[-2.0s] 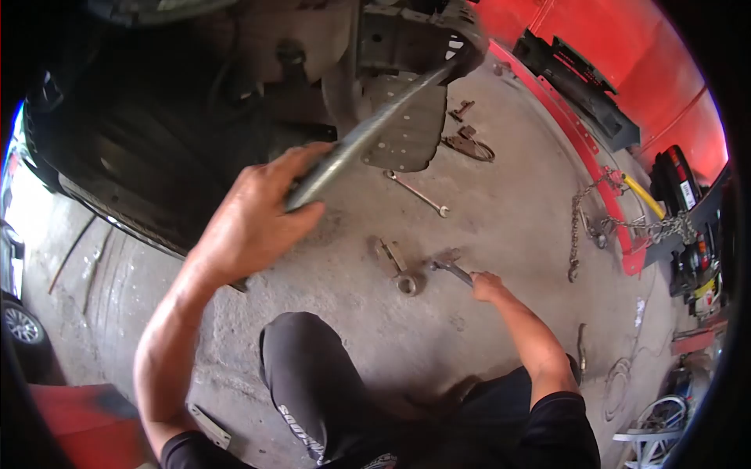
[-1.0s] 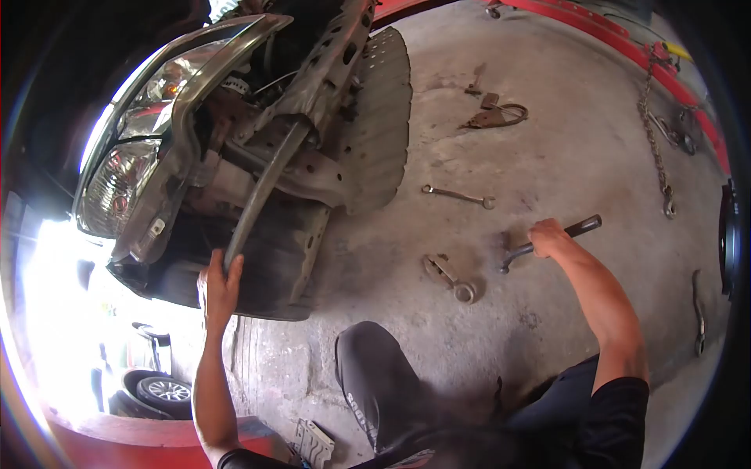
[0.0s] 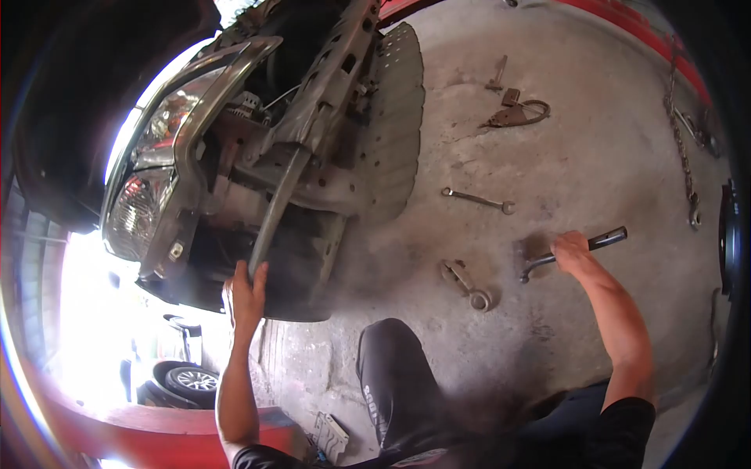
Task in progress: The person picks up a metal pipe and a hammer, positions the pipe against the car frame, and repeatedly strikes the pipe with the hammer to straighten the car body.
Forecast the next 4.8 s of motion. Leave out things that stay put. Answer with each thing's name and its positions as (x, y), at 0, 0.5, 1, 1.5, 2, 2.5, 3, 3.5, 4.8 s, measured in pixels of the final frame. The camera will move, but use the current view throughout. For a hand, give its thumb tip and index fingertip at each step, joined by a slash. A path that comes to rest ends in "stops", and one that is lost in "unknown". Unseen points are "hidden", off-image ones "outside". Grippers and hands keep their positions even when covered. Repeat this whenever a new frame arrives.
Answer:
long grey metal pipe: (276, 213) (271, 211) (269, 216) (266, 216) (262, 220) (266, 224) (260, 224) (249, 221) (256, 222)
ball-peen hammer: (566, 252) (552, 250) (545, 257) (548, 270) (516, 271) (399, 271) (363, 261) (331, 241) (353, 262)
left hand: (263, 262)/(250, 274) (258, 266)/(246, 276) (253, 270)/(242, 278) (251, 269)/(240, 277) (248, 271)/(236, 278) (249, 281)/(238, 274) (245, 280)/(234, 270) (223, 267)/(217, 259) (241, 269)/(232, 262)
right hand: (562, 259)/(560, 257) (547, 256)/(544, 254) (538, 260)/(535, 259) (541, 266)/(540, 267) (530, 286)/(531, 278) (381, 298)/(376, 279) (365, 292)/(375, 289) (340, 254)/(356, 251) (363, 294)/(376, 283)

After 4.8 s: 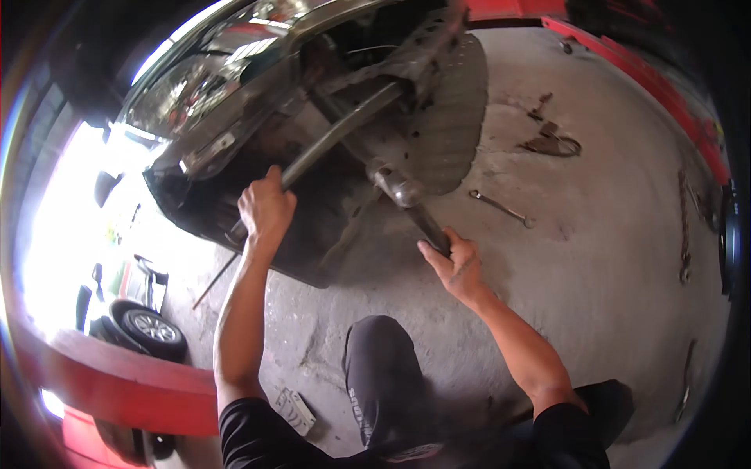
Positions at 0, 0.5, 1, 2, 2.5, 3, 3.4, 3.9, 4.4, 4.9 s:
long grey metal pipe: (319, 148) (314, 154) (324, 143) (317, 148) (322, 189) (308, 247) (282, 253) (302, 247) (313, 258) (307, 263)
ball-peen hammer: (418, 213) (406, 167) (442, 214) (465, 231) (461, 233) (479, 202) (465, 216) (368, 170) (360, 159) (332, 184)
left hand: (282, 193)/(275, 182) (275, 188)/(271, 178) (278, 195)/(278, 182) (263, 211)/(260, 199) (289, 267)/(277, 252) (277, 301)/(314, 255) (257, 284)/(305, 251) (299, 278)/(312, 283) (308, 289)/(321, 294) (299, 279)/(320, 275)
right hand: (423, 248)/(433, 243) (404, 196)/(413, 195) (440, 246)/(447, 246) (457, 233)/(458, 239) (449, 240)/(451, 247) (464, 211)/(472, 220) (448, 235)/(465, 237) (363, 195)/(371, 131) (351, 166)/(350, 108) (314, 218)/(347, 140)

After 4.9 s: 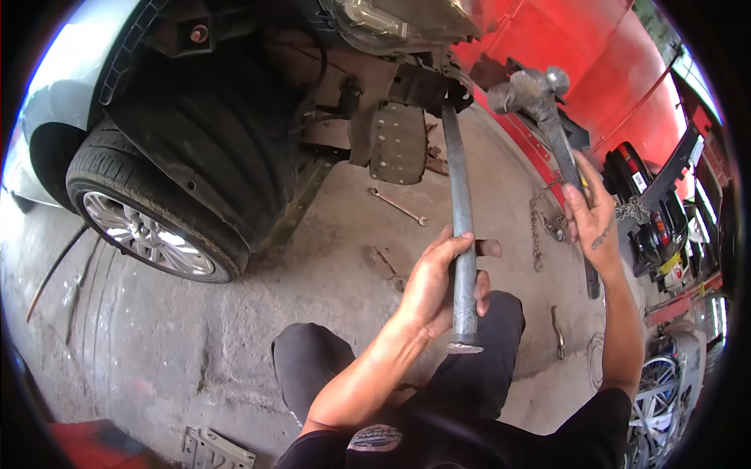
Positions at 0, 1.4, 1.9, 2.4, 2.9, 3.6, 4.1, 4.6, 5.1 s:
ball-peen hammer: (568, 170) (586, 140) (559, 178) (551, 179) (541, 174) (527, 170) (561, 167) (534, 171) (506, 202)
left hand: (464, 233)/(476, 229) (533, 270)/(499, 268) (519, 260)/(492, 258) (498, 252)/(462, 204) (442, 218)/(464, 218) (472, 247)/(489, 253) (453, 223)/(481, 224) (461, 235)/(479, 240) (480, 237)/(484, 227)
right hand: (568, 184)/(573, 154) (583, 177)/(587, 140) (555, 187)/(558, 169) (547, 187)/(548, 171) (535, 182)/(541, 166) (525, 191)/(532, 167) (554, 183)/(553, 173) (536, 166)/(547, 140) (505, 183)/(501, 193)

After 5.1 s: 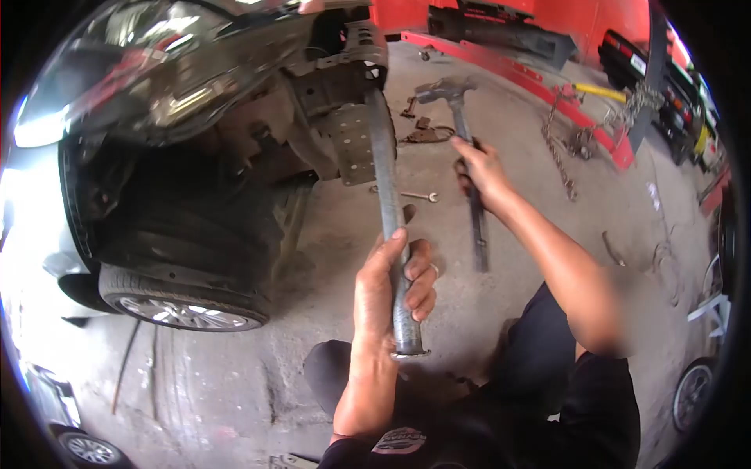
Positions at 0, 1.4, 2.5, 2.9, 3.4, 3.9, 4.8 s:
long grey metal pipe: (392, 211) (365, 172) (393, 177) (406, 178) (408, 169) (390, 183) (291, 308)
ball-peen hammer: (468, 158) (410, 167) (403, 178) (392, 183) (397, 188) (402, 180) (432, 215)
left hand: (397, 231)/(412, 212) (400, 253)/(385, 233) (433, 246)/(386, 212) (443, 244)/(411, 225) (446, 247)/(416, 223) (433, 258)/(388, 231) (319, 392)/(308, 397)
right hand: (455, 139)/(460, 150) (406, 158)/(402, 161) (398, 168)/(395, 173) (388, 173)/(384, 179) (391, 176)/(390, 181) (396, 172)/(393, 173) (426, 212)/(428, 207)

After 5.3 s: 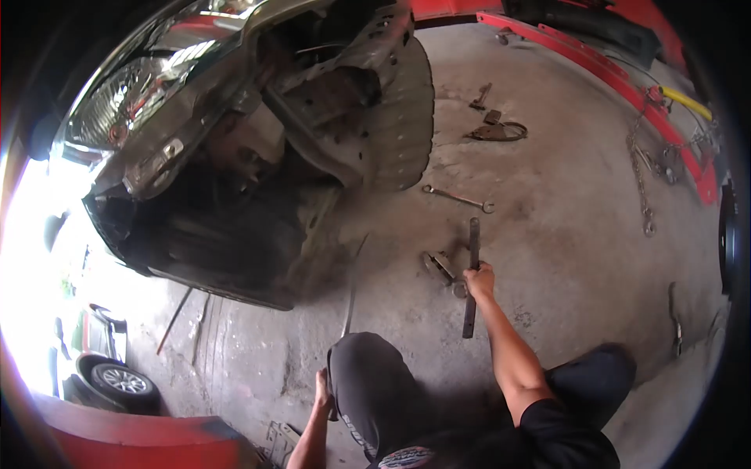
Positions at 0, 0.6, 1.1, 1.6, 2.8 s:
long grey metal pipe: (347, 322) (354, 298) (368, 273) (353, 285) (381, 299)
ball-peen hammer: (473, 267) (467, 246) (469, 232) (463, 253) (473, 259)
left hand: (326, 368)/(339, 369) (333, 332)/(326, 331) (357, 286)/(347, 271) (348, 303)/(335, 287) (377, 341)/(378, 338)
right hand: (467, 271)/(470, 271) (464, 243)/(473, 231) (466, 226)/(479, 223) (455, 260)/(460, 240) (486, 287)/(481, 259)

